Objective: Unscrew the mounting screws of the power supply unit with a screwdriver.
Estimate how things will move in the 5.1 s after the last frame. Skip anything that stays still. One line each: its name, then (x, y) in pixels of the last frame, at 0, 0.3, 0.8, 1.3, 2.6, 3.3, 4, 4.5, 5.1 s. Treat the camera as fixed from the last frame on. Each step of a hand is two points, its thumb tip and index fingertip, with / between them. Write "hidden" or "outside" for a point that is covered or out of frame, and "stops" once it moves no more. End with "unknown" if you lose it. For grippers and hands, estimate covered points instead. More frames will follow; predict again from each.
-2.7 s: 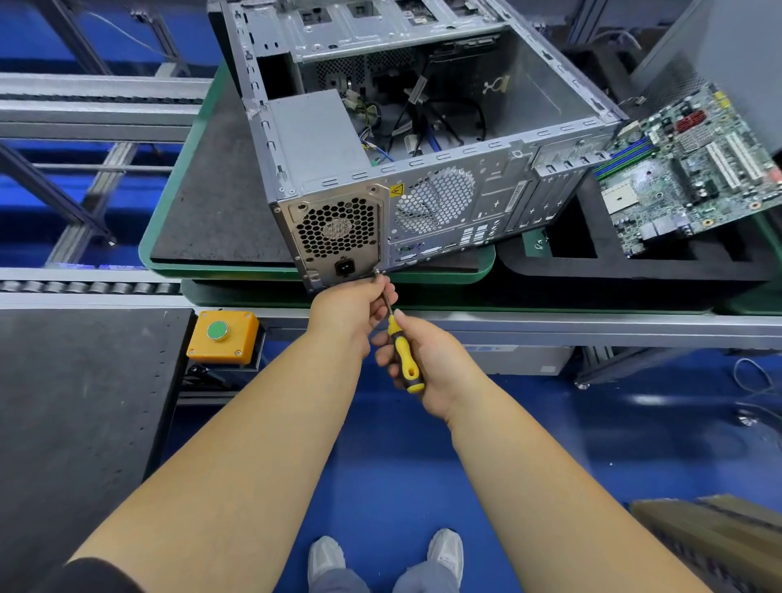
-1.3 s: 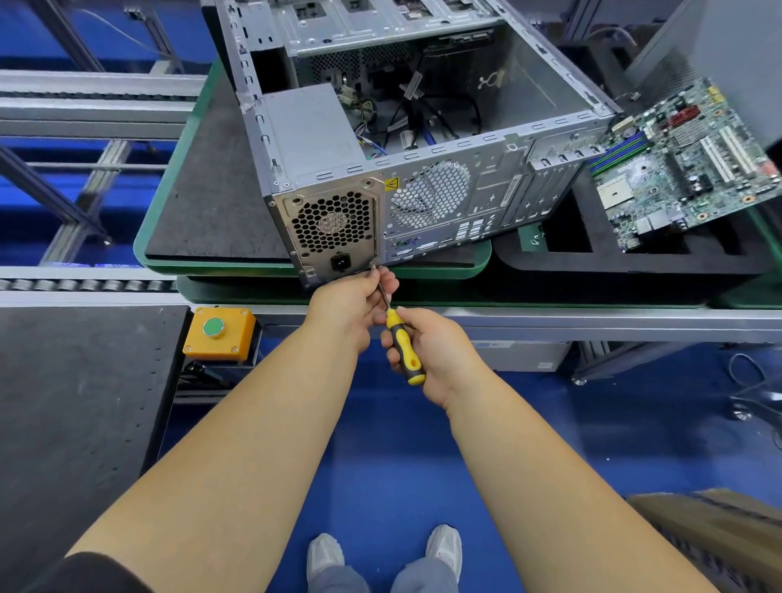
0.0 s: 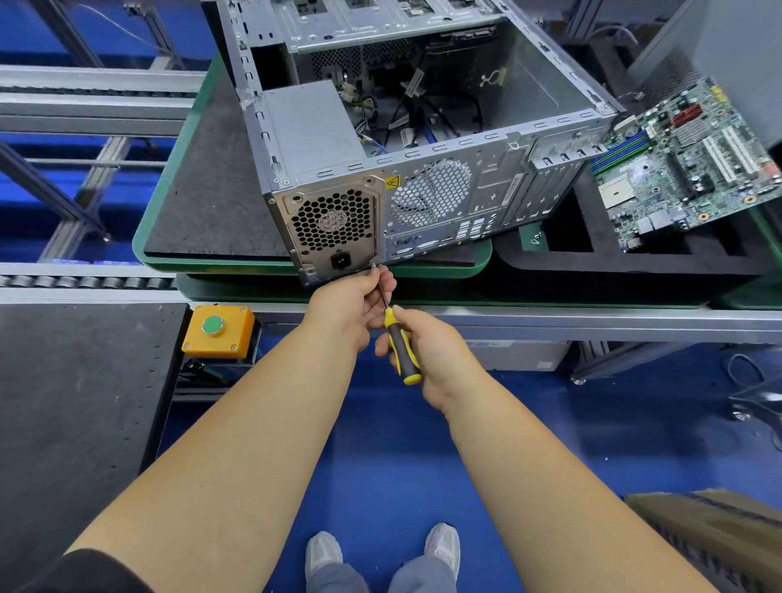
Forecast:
yellow and black screwdriver: (400, 340) (399, 341) (400, 342) (401, 341) (405, 329) (449, 302) (447, 155) outside (636, 159)
small mounting screw: (374, 264) (373, 264) (373, 263) (374, 263) (371, 266) (437, 237) (450, 35) outside (596, 121)
left hand: (377, 272)/(388, 269) (370, 271)/(387, 272) (374, 273)/(389, 272) (373, 271)/(387, 273) (370, 264)/(381, 269) (391, 285)/(404, 298) (390, 180)/(410, 201) (492, 76)/(533, 82) (529, 90)/(545, 74)
right hand: (391, 308)/(375, 324) (386, 309)/(377, 319) (382, 312)/(383, 321) (383, 318)/(384, 323) (390, 319)/(389, 323) (430, 302)/(428, 317) (395, 184)/(392, 179) (674, 106)/(680, 108) (610, 174)/(605, 182)

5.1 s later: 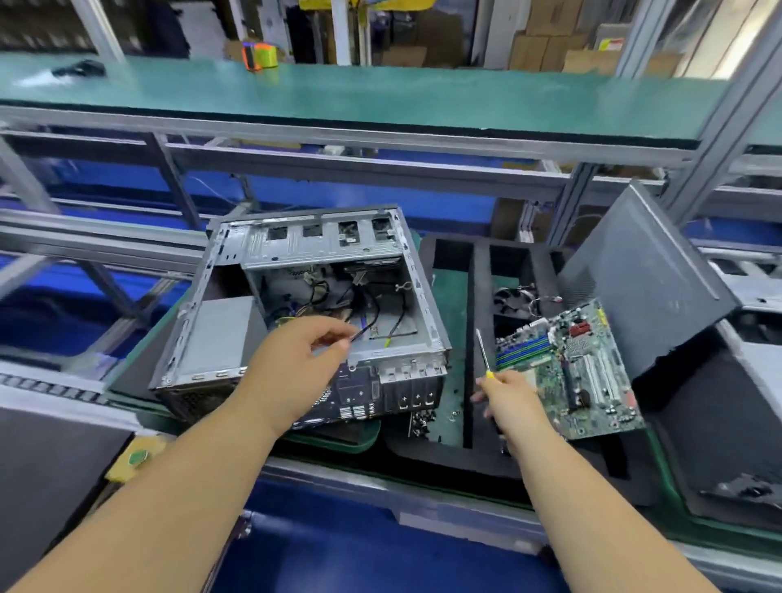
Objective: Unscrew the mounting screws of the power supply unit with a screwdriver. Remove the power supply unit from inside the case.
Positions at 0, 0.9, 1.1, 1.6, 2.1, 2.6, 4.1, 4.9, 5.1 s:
yellow and black screwdriver: (490, 375) (485, 400) (484, 400) hidden hidden hidden hidden hidden hidden
open metal computer case: (315, 315) (315, 315) (315, 315) (323, 319) (305, 297) (309, 274) (325, 259) stops
gray power supply unit: (222, 342) (222, 342) (222, 342) (229, 338) (217, 295) (231, 266) (237, 262) stops
left hand: (344, 340)/(357, 331) (347, 339)/(362, 329) (309, 332)/(316, 310) (232, 317)/(191, 303) (213, 279)/(186, 259) (225, 253)/(206, 233) (212, 295)/(215, 234) (204, 293)/(210, 234) (212, 298)/(205, 234)
right hand: (482, 380)/(478, 386) (477, 389)/(494, 394) (482, 349)/(495, 358) (410, 310)/(423, 277) (386, 303)/(400, 273) (380, 281)/(396, 254) (227, 263)/(250, 229) (230, 258)/(250, 229) (219, 264)/(274, 236)

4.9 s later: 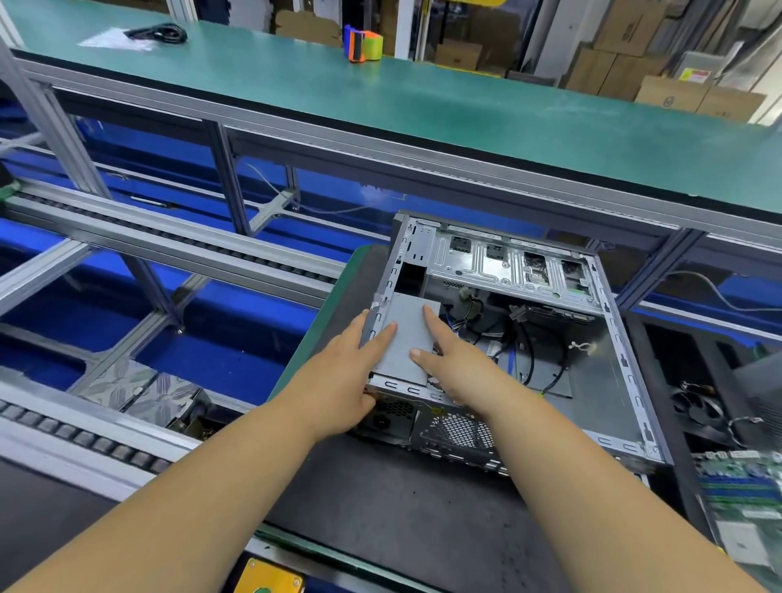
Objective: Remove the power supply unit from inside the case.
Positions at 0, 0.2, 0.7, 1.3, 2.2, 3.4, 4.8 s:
left hand: (372, 389)/(393, 314) (382, 398)/(385, 312) (371, 388)/(380, 311) (373, 390)/(377, 311) (381, 350)/(350, 308) (371, 396)/(377, 394) (377, 346)/(385, 345)
right hand: (409, 347)/(427, 302) (401, 357)/(448, 311) (400, 363)/(408, 333) (407, 371)/(407, 331) (405, 308)/(439, 276) (405, 316)/(414, 311) (420, 305)/(419, 299)

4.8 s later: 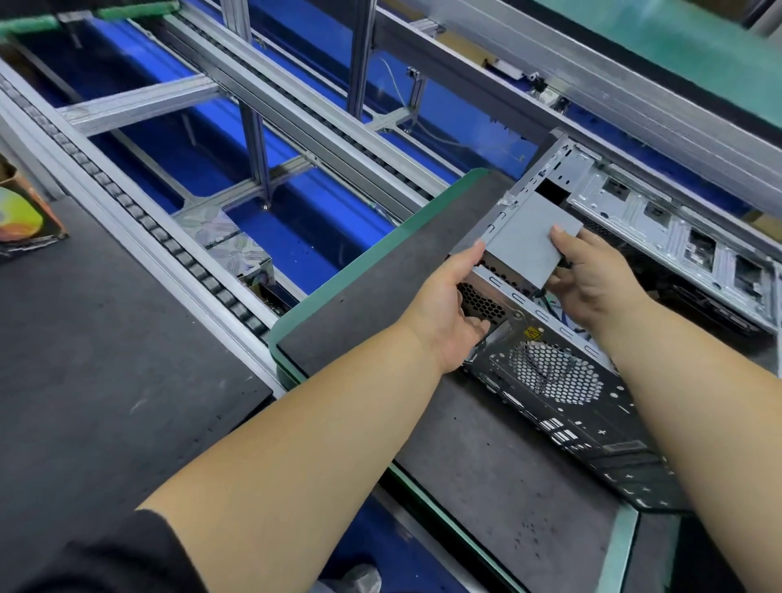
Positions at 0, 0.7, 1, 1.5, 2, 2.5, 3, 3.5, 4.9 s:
gray power supply unit: (528, 247) (526, 251) (527, 253) (530, 245) (533, 247) (547, 254) (569, 258) (566, 245) (672, 172)
left hand: (492, 245)/(492, 257) (455, 213)/(426, 237) (499, 233)/(495, 199) (534, 243)/(505, 209) (541, 253)/(499, 193) (565, 261)/(502, 195) (596, 279)/(572, 192) (586, 293)/(544, 201) (717, 97)/(658, 121)
right hand: (547, 232)/(547, 225) (531, 316)/(524, 319) (529, 300)/(523, 311) (537, 246)/(521, 261) (535, 255)/(526, 263) (549, 268)/(540, 267) (553, 273)/(542, 280) (593, 249)/(552, 277) (712, 282)/(706, 260)

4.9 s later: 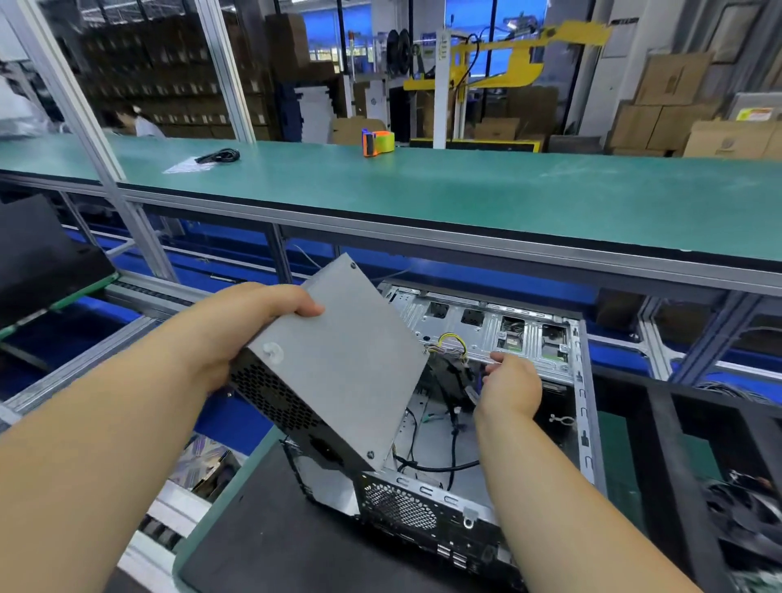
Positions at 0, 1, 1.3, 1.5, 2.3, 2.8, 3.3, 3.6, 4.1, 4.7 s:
gray power supply unit: (332, 364) (303, 319) (344, 337) (369, 368) (363, 387) (356, 367) (449, 379) (507, 392) (515, 400) (574, 411)
black power cable: hidden (436, 333) (484, 367) (514, 330) (631, 265) outside outside (721, 432) (697, 464) outside
left hand: (319, 327)/(319, 334) (248, 276)/(267, 288) (302, 296)/(310, 306) (340, 321)/(342, 337) (333, 349)/(348, 353) (327, 332)/(335, 342) (419, 345)/(423, 356) (478, 357)/(477, 368) (488, 368)/(489, 372) (535, 372)/(545, 385)
right hand: (502, 368)/(489, 354) (474, 317)/(461, 321) (480, 352)/(476, 349) (529, 340)/(511, 336) (666, 279)/(641, 266) outside outside (760, 407)/(736, 395) (758, 454)/(737, 466) outside

